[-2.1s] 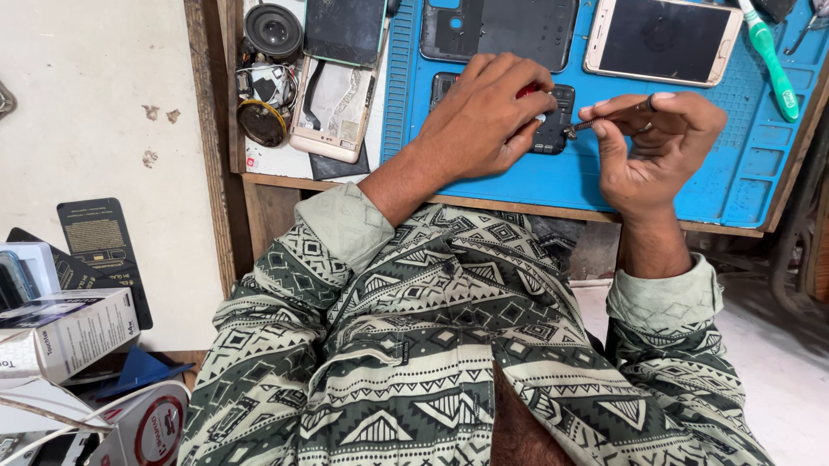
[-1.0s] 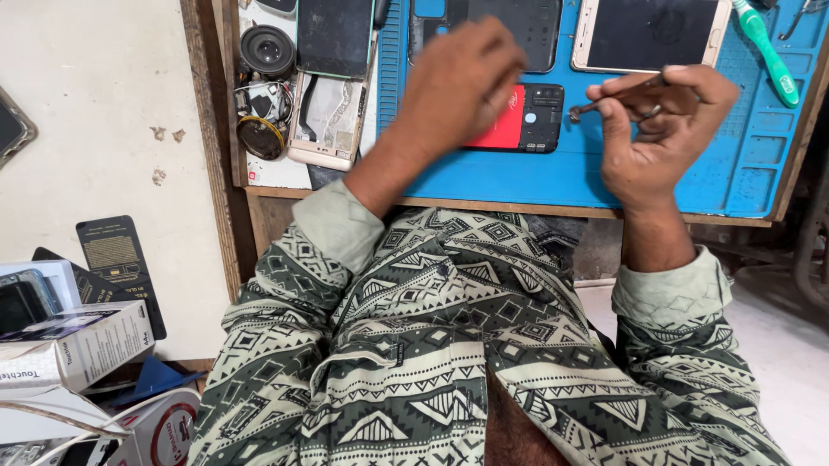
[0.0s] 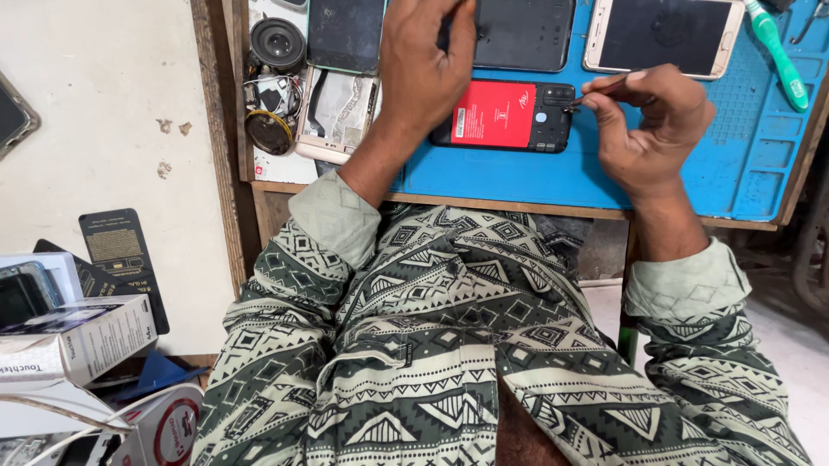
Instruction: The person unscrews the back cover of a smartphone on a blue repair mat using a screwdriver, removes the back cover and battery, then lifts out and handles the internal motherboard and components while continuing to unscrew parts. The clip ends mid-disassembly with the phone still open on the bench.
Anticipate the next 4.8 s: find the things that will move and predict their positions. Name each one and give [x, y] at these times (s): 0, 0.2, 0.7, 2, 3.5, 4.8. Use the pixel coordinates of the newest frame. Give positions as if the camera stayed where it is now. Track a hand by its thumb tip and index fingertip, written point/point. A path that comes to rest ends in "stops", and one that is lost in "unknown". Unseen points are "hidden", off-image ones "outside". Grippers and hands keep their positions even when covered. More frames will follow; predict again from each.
copper-coloured precision screwdriver: [604, 92] [589, 92] [613, 77] [608, 68] [650, 41] [605, 60]
left hand: [469, 0]/outside [535, 93]/[555, 67] [521, 54]/outside [545, 60]/[554, 24] [552, 54]/[548, 39] [541, 92]/[550, 64]
right hand: [589, 91]/[636, 75] [586, 100]/[619, 84] [591, 80]/[651, 54] [601, 77]/[643, 47] [645, 35]/[707, 22] [585, 82]/[648, 44]

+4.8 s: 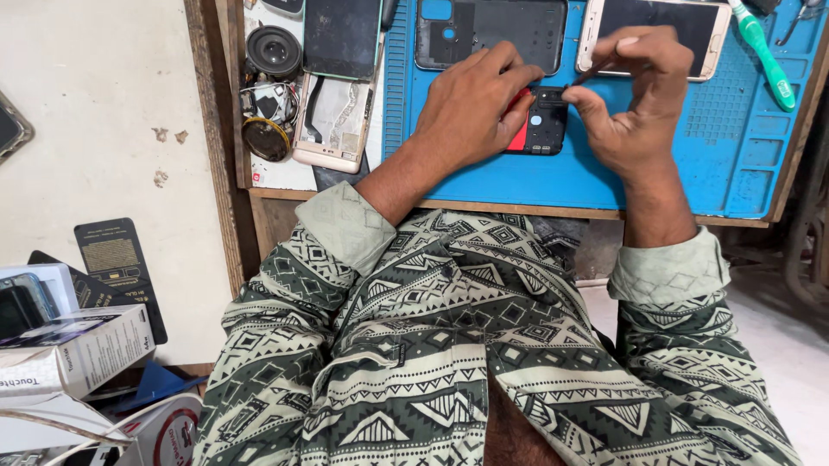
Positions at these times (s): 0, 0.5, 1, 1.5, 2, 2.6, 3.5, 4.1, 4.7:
black smartphone with its back off: [500, 119] [500, 120] [502, 120] [504, 121] [506, 123] [510, 121] [509, 122] [509, 122] [516, 130]
red phone battery: [516, 124] [516, 124] [516, 124] [516, 124] [516, 124] [516, 124] [516, 124] [516, 124] [520, 142]
copper-coloured precision screwdriver: [591, 73] [591, 71] [603, 71] [609, 77] [633, 67] [630, 77] [643, 108] hidden hidden
left hand: [528, 102]/[537, 75] [514, 95]/[536, 71] [515, 83]/[532, 65] [516, 88]/[536, 64] [518, 88]/[538, 67] [563, 113]/[560, 98] unknown
right hand: [571, 93]/[631, 58] [582, 75]/[622, 48] [592, 70]/[635, 47] [591, 75]/[641, 44] [619, 59]/[675, 51] [618, 75]/[685, 55] [618, 104]/[617, 82] [554, 158]/[591, 91] [538, 176]/[567, 99]

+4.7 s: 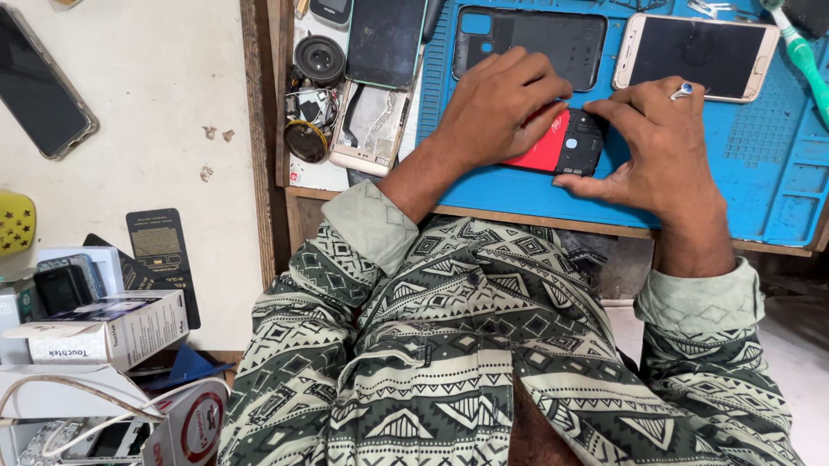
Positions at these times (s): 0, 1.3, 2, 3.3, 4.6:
black smartphone with its back off: [538, 137] [561, 155] [553, 139] [542, 122] [533, 112]
red phone battery: [540, 144] [568, 154] [546, 145] [540, 136] [530, 126]
left hand: [565, 110]/[566, 92] [557, 171]/[564, 146] [555, 156]/[575, 113] [543, 119]/[574, 62] [514, 67]/[561, 98]
right hand: [559, 183]/[590, 108] [568, 168]/[620, 129] [580, 153]/[653, 98] [594, 121]/[622, 78] [523, 174]/[533, 150]

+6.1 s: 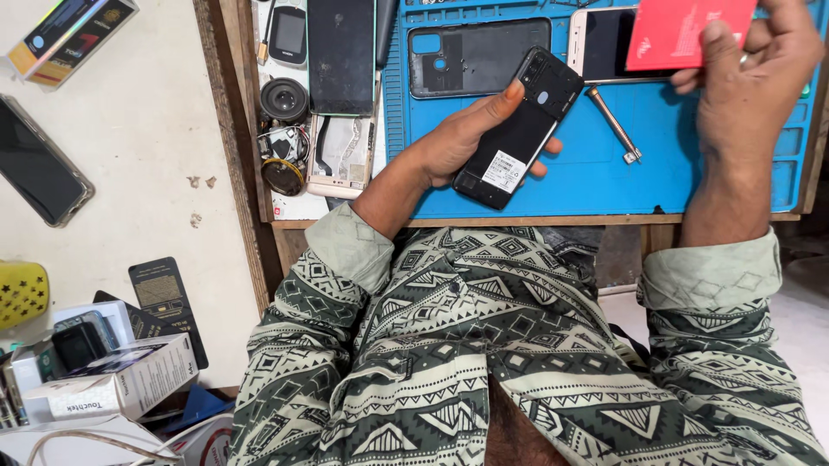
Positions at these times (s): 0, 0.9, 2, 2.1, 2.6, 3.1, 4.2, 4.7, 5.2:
black smartphone with its back off: [519, 128] [515, 143] [513, 158] [513, 162] [522, 167] [529, 168] [534, 172] [512, 172] [517, 164]
red phone battery: [689, 28] [648, 52] stops
left hand: [510, 85]/[554, 111] [501, 90]/[547, 135] [505, 182]/[538, 96] [511, 196]/[542, 95] [523, 202]/[556, 97] [527, 199]/[567, 96] [533, 204]/[575, 106] [517, 205]/[561, 98] [538, 197]/[564, 96]
right hand: [712, 24]/outside [542, 133]/[565, 86] [533, 143]/[560, 93] [532, 145]/[559, 95] [536, 143]/[566, 111] [540, 149]/[573, 125] [553, 157]/[573, 134] [533, 160]/[553, 128] [538, 154]/[559, 112]

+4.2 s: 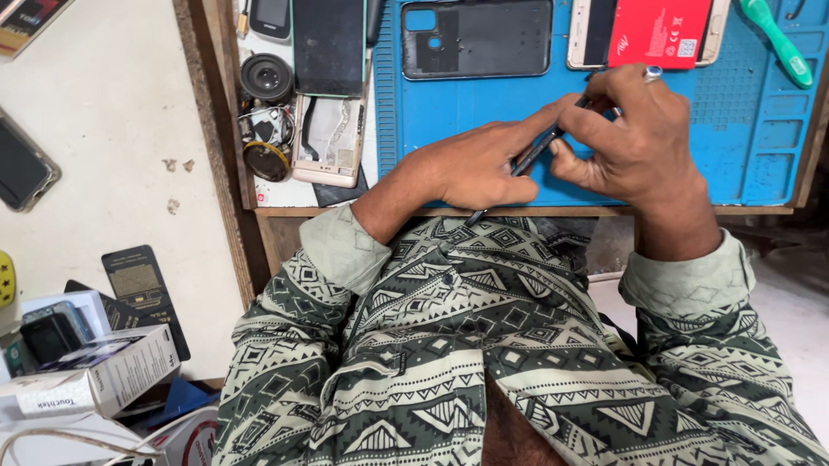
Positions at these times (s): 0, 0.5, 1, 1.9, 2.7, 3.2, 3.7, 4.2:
black smartphone with its back off: [528, 155] [506, 155] [512, 147] [535, 137] [528, 127] [540, 123] [525, 120] [489, 129]
small thin metal pry blade: hidden hidden hidden hidden hidden hidden [624, 21] [558, 72]
left hand: [526, 190]/[573, 87] [511, 190]/[559, 77] [533, 182]/[562, 76] [553, 154]/[597, 79] [520, 75]/[596, 61] [555, 112]/[601, 51] [552, 122]/[571, 51] [520, 141]/[526, 34]
right hand: [548, 140]/[570, 116] [528, 143]/[550, 109] [533, 136]/[556, 93] unknown

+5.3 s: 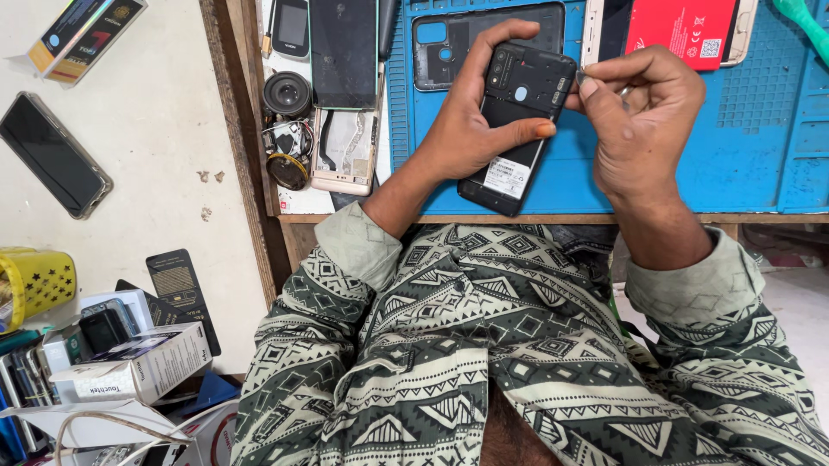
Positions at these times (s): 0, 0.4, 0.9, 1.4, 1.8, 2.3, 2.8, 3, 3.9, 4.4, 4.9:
black smartphone with its back off: [517, 129] [518, 130] [522, 141] [518, 138] [511, 136] [513, 131] [515, 134] [516, 129] [531, 124] [537, 117] [533, 125]
small thin metal pry blade: [580, 75] [579, 76] [583, 81] [581, 83] [565, 87] [564, 90] [567, 91] [564, 96] [579, 86] [588, 78] [582, 87]
left hand: [554, 137]/[528, 36] [551, 129]/[531, 47] [554, 135]/[547, 62] [551, 129]/[540, 53] [541, 128]/[528, 55] [547, 125]/[524, 56] [545, 123]/[527, 52] [541, 115]/[522, 50] [560, 107]/[541, 43] [568, 100]/[546, 37] [565, 113]/[548, 42]
right hand: [587, 77]/[594, 80] [586, 79]/[595, 77] [593, 84]/[597, 84] [593, 84]/[597, 84] [577, 88]/[584, 88] [569, 90]/[578, 90] [576, 91]/[581, 91] [572, 96]/[580, 92] [589, 86]/[596, 79] [596, 79]/[603, 78] [588, 87]/[595, 83]

